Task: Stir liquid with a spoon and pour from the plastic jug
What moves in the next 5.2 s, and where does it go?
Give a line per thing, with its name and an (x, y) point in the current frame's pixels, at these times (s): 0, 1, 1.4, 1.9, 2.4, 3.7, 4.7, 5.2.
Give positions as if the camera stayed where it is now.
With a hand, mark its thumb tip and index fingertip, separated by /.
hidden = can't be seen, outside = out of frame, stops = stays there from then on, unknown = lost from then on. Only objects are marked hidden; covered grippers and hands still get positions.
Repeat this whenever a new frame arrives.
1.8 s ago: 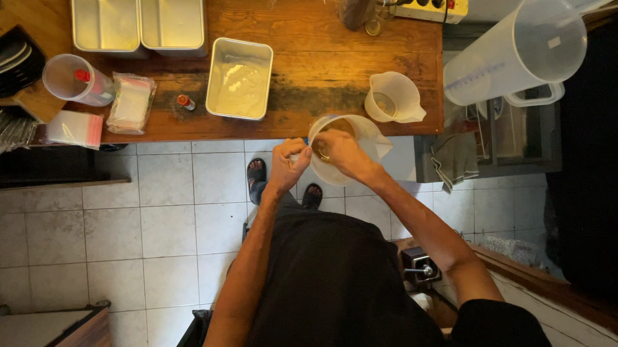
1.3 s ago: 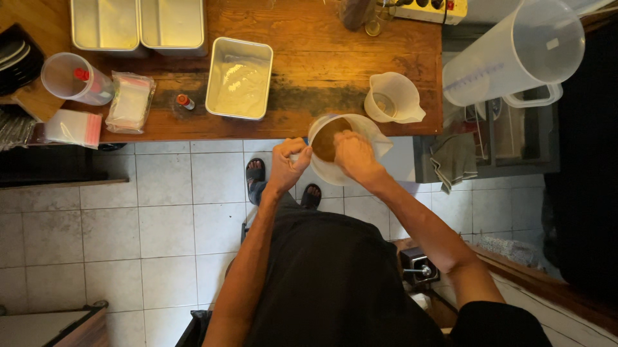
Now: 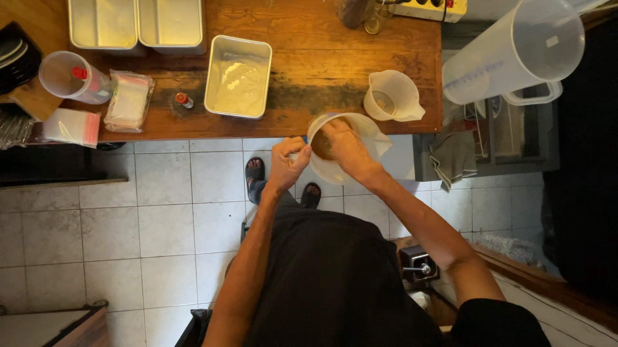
small translucent plastic jug: (392, 95) (392, 95) (392, 95) (392, 95) (392, 95) (396, 101) (417, 127) (412, 126)
metal spoon: hidden (341, 122) (337, 134) (332, 148) (322, 150) (337, 152) stops
right hand: (331, 136)/(320, 129) (340, 138)/(339, 133) (320, 148)/(313, 149) (333, 148)/(338, 146) (324, 154)/(323, 149) (413, 114)/(416, 118) (451, 128)/(461, 120) (443, 125)/(454, 117)

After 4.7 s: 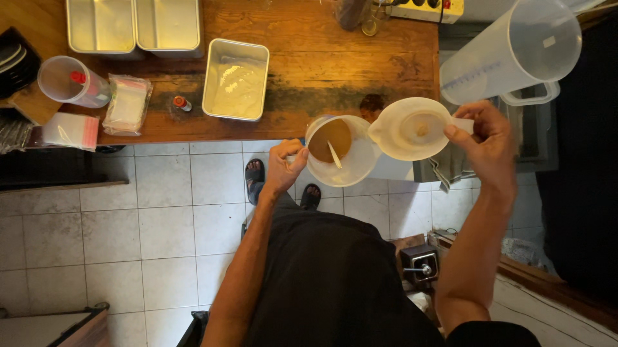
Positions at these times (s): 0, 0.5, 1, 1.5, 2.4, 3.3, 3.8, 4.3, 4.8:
small translucent plastic jug: (412, 128) (407, 128) (403, 128) (401, 128) (398, 127) stops
right hand: (446, 129)/(457, 121) (438, 126)/(449, 118) (432, 124)/(442, 116) (427, 123)/(438, 115) (422, 123)/(433, 113) (414, 125)/(428, 114) stops

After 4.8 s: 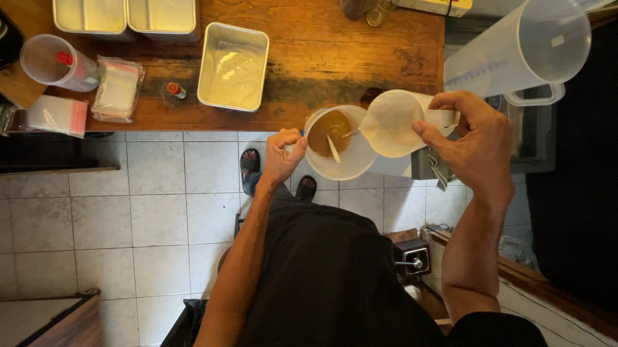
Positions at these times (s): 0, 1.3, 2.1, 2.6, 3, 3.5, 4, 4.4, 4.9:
right hand: (417, 124)/(432, 112) (412, 126)/(430, 112) (409, 128)/(426, 115) (408, 128)/(426, 113) (407, 127)/(426, 113) (408, 127)/(426, 111) (404, 128)/(424, 113) stops

